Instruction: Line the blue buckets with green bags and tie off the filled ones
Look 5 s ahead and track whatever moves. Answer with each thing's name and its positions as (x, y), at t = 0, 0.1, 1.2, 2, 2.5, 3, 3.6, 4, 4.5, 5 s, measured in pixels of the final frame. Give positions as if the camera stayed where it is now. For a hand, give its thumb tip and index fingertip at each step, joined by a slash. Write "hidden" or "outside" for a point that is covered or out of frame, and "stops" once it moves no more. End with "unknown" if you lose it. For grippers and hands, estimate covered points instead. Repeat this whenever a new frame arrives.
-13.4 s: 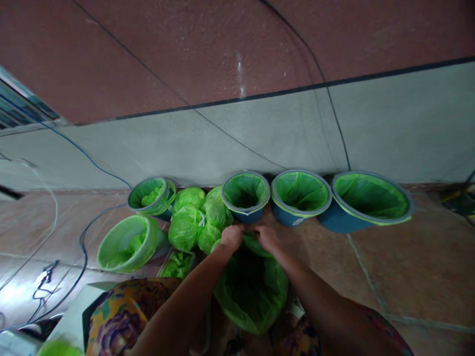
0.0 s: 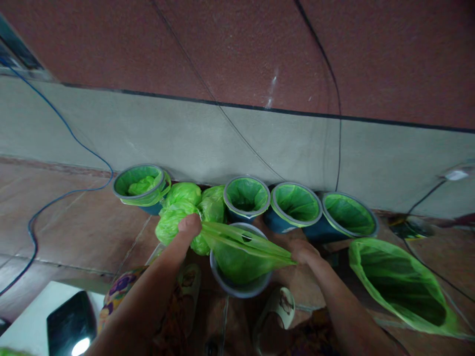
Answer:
left hand: (197, 225)/(198, 225) (198, 224)/(198, 225) (201, 225)/(202, 224) (205, 224)/(204, 225) (204, 224)/(205, 225) (204, 225)/(204, 225) (208, 224)/(208, 225) (231, 226)/(230, 227) (267, 238)/(270, 248) (247, 223)/(250, 230)

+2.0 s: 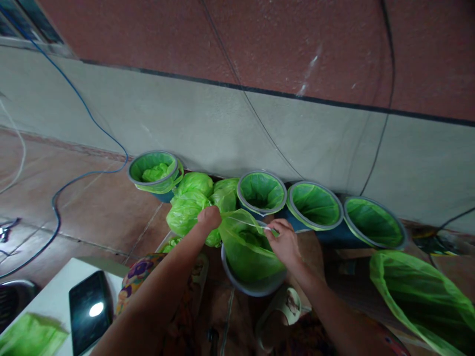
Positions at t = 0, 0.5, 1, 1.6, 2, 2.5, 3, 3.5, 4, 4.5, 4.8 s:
green bag with white drawstring: (249, 246) (248, 247) (246, 247) (252, 248) (255, 250) (270, 252) (262, 254) (259, 254) (256, 253) (259, 254) (261, 257)
left hand: (217, 217)/(216, 218) (217, 218)/(217, 218) (217, 218)/(217, 218) (221, 218)/(221, 219) (246, 223)/(244, 223) (288, 241)/(289, 251) (263, 222)/(266, 229) (274, 234)/(275, 247) (270, 225)/(270, 234) (276, 236)/(275, 240) (277, 237)/(279, 243)
right hand: (268, 230)/(266, 230) (253, 254)/(251, 249) (247, 247)/(243, 247) (261, 245)/(260, 251) (276, 226)/(273, 231) (299, 204)/(293, 206) (298, 230)/(296, 240) (285, 220)/(287, 208) (277, 246)/(275, 255) (280, 226)/(274, 226) (274, 231)/(266, 230)

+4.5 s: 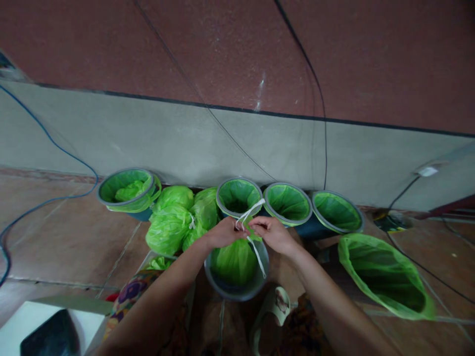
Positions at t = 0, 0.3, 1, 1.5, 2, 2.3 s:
left hand: (249, 237)/(250, 241) (249, 237)/(251, 243) (247, 230)/(247, 233) (236, 240)/(235, 244) (241, 219)/(240, 230) (250, 239)/(248, 237)
right hand: (252, 227)/(247, 228) (247, 232)/(240, 233) (251, 230)/(246, 233) (259, 236)/(257, 241) (248, 222)/(247, 225) (242, 227)/(241, 227)

